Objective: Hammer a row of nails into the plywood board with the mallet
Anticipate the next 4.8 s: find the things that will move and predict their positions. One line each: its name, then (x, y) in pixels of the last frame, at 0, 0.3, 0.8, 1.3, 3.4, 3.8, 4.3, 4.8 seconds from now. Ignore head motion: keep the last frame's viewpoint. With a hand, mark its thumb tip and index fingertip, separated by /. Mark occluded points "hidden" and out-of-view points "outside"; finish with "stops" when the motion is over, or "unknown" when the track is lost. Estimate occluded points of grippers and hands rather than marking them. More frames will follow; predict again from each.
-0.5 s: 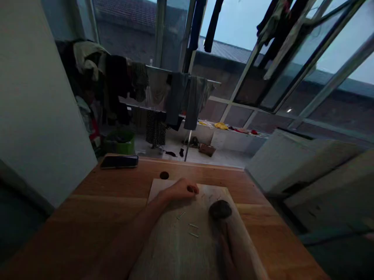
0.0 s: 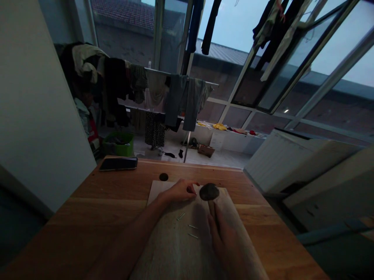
mallet with dark head: (212, 205) (206, 202) (218, 221) (219, 223) (212, 222) (211, 222) (211, 222) (207, 213)
small steel nail: (195, 194) (195, 194) (191, 195) (187, 196) stops
small steel nail: (193, 236) (193, 236) (193, 236) hidden hidden hidden (183, 193) (183, 193)
left hand: (194, 197)/(200, 188) (193, 197)/(199, 188) (198, 201)/(196, 193) (195, 227)/(198, 228) (193, 240)/(193, 230) (187, 205)/(191, 205) (181, 195)/(182, 194) (179, 196)/(184, 191)
right hand: (211, 214)/(211, 199) (205, 208)/(204, 197) (219, 232)/(219, 215) (218, 236)/(219, 217) (210, 233)/(208, 216) (212, 234)/(210, 216) (210, 234)/(210, 216) (206, 222)/(205, 208)

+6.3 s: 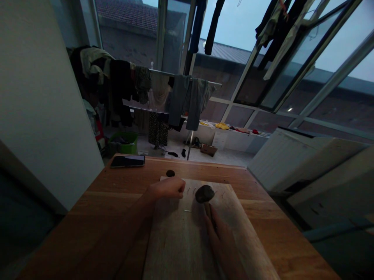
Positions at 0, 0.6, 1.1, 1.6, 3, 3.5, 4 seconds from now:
mallet with dark head: (207, 206) (205, 205) (200, 198) (195, 194) hidden hidden (194, 195)
small steel nail: (188, 211) (188, 211) (188, 211) (188, 211) hidden (175, 187) (178, 187)
left hand: (179, 196)/(181, 196) (181, 190)/(183, 192) (183, 190)/(184, 191) (183, 190)/(183, 190) (177, 196)/(178, 195) (173, 188)/(174, 191) (176, 191)/(177, 191)
right hand: (207, 216)/(205, 203) (204, 214)/(202, 201) (199, 205)/(197, 194) (193, 201)/(193, 191) unknown

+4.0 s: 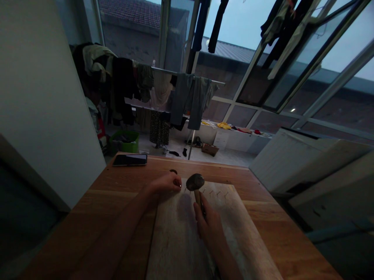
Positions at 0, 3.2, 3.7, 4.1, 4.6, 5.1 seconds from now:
mallet with dark head: (198, 195) (232, 235) stops
left hand: (179, 191)/(179, 190) (170, 197)/(177, 180) (181, 200)/(183, 187) (186, 193)/(186, 184) (186, 190)/(188, 192) (191, 190)/(191, 192)
right hand: (195, 202)/(195, 192) (269, 241)/(262, 230) (222, 175)/(217, 179) (213, 184)/(211, 181) (210, 188)/(207, 192) (202, 186)/(198, 190)

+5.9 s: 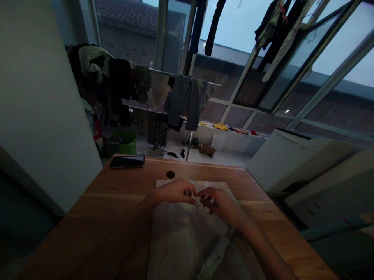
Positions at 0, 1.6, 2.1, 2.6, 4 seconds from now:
mallet with dark head: (228, 236) (228, 236) (228, 236) (228, 236) (239, 224)
plywood board: (196, 229) (140, 229) (188, 232) (193, 231) (193, 231)
right hand: (203, 200)/(195, 199) (191, 263)/(184, 243) unknown

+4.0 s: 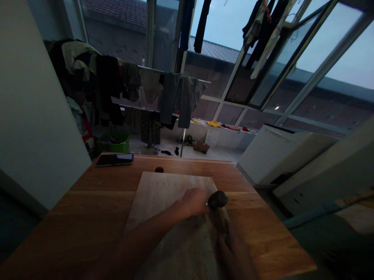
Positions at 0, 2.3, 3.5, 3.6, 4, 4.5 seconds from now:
mallet with dark head: (220, 213) (225, 194) (221, 205) (221, 206) (219, 197) (212, 196)
left hand: (206, 209)/(204, 207) (204, 190)/(205, 180) (196, 185)/(199, 184) (196, 186)/(199, 185) (195, 186)/(198, 183) (195, 187)/(199, 177)
right hand: (221, 231)/(222, 216) (222, 204)/(223, 195) (221, 216)/(220, 207) (221, 217)/(220, 207) (216, 208)/(218, 198) (211, 206)/(211, 194)

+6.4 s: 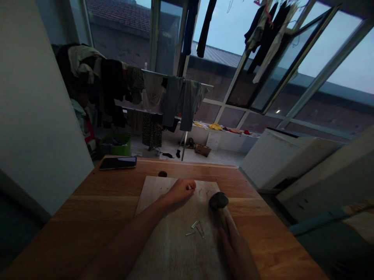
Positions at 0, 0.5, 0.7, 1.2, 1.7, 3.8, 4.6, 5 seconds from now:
mallet with dark head: hidden (207, 195) (206, 199) (217, 213) (216, 214) hidden (197, 193) (208, 194)
left hand: (192, 191)/(195, 190) (191, 191)/(196, 183) (191, 191)/(196, 183) (204, 226)/(205, 226) (206, 226)/(205, 228) (185, 190)/(189, 189) (187, 190)/(191, 183) (188, 197)/(190, 189)

